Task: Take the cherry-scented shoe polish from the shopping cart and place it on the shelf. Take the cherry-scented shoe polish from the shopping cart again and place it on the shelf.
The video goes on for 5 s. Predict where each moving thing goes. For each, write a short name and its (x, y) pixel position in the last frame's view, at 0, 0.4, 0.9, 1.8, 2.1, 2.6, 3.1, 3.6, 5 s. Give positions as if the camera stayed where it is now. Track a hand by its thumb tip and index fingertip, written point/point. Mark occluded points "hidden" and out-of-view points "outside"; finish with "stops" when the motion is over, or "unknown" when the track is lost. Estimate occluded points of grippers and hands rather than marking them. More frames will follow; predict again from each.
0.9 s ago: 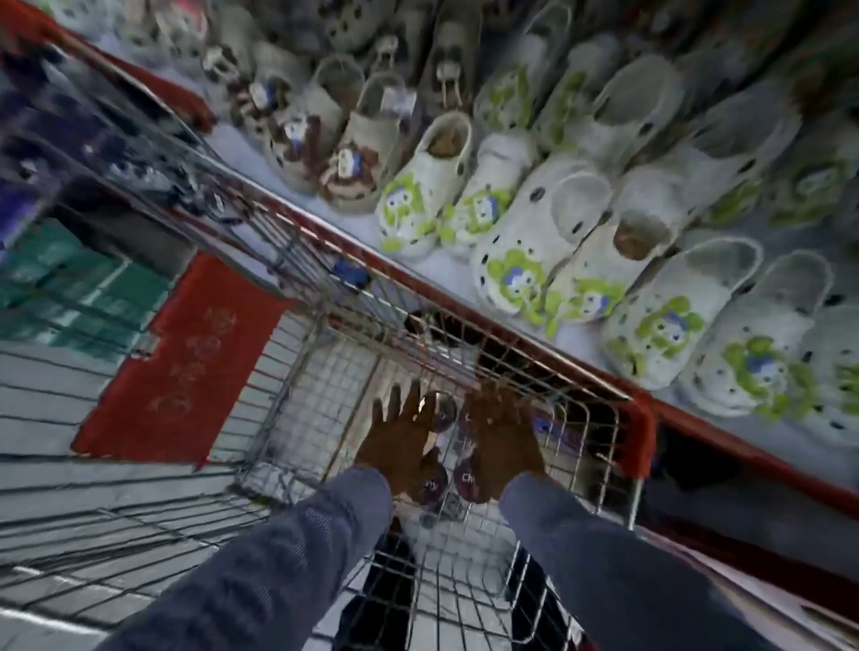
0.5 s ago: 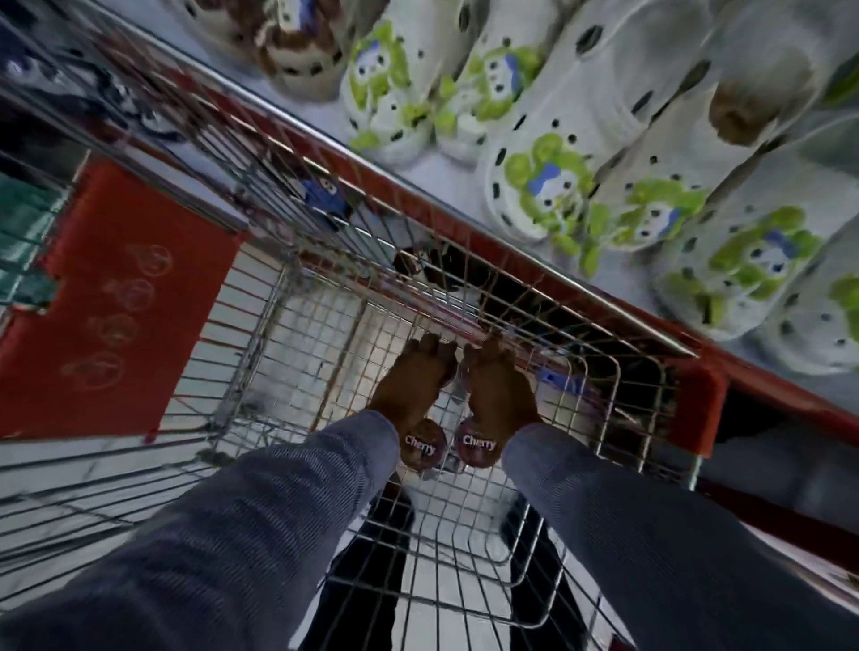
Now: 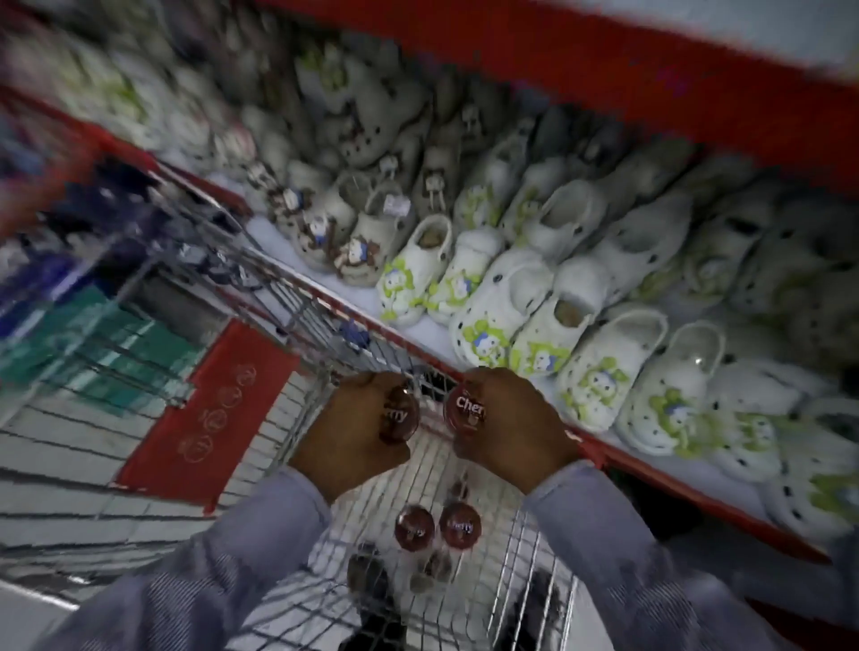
round Cherry shoe polish tin: (399, 413) (458, 113) outside outside stops
round Cherry shoe polish tin: (466, 409) (700, 59) outside outside stops
round Cherry shoe polish tin: (415, 528) (415, 528) (415, 528) (415, 528) (415, 528) (415, 528) (413, 487) (410, 425) outside
round Cherry shoe polish tin: (460, 525) (460, 525) (460, 525) (460, 525) (460, 525) (460, 525) (469, 478) (483, 404) outside
left hand: (399, 446)/(399, 405) (490, 211)/(498, 80) outside outside (538, 283)/(552, 179) (427, 525)/(427, 479) (409, 549)/(415, 512) (417, 470)/(414, 410) outside
right hand: (455, 449)/(464, 389) (622, 189)/(627, 25) outside outside (610, 282)/(679, 122) (457, 562)/(460, 487) (457, 564)/(452, 516) (463, 447)/(486, 381) outside

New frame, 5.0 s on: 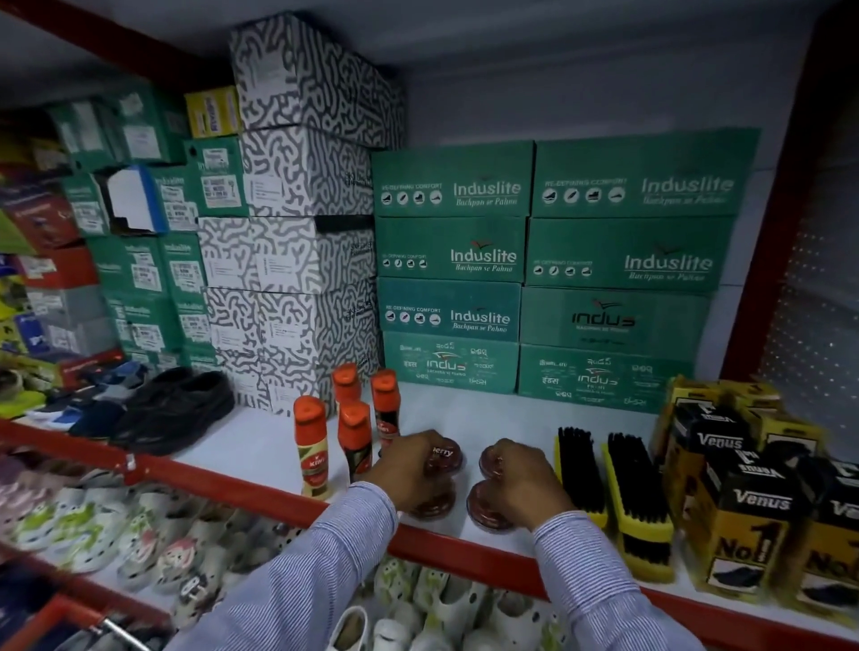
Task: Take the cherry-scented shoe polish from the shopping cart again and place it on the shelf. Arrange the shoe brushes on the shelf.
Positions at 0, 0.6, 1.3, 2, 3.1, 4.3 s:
yellow shoe brush stack with black bristles: (580, 475) (580, 475) (580, 475) (580, 475) (583, 496) (614, 484)
yellow shoe brush stack with black bristles: (638, 501) (638, 501) (638, 501) (638, 501) (643, 505) (682, 568)
left hand: (446, 479)/(451, 452) (445, 451)/(454, 444) (442, 482)/(439, 472) (452, 507)/(454, 487) (593, 517)/(598, 471) (756, 482)/(762, 450)
right hand: (483, 484)/(488, 470) (489, 466)/(474, 463) (490, 482)/(482, 476) (476, 509)/(476, 505) (661, 527)/(628, 502) (845, 492)/(819, 492)

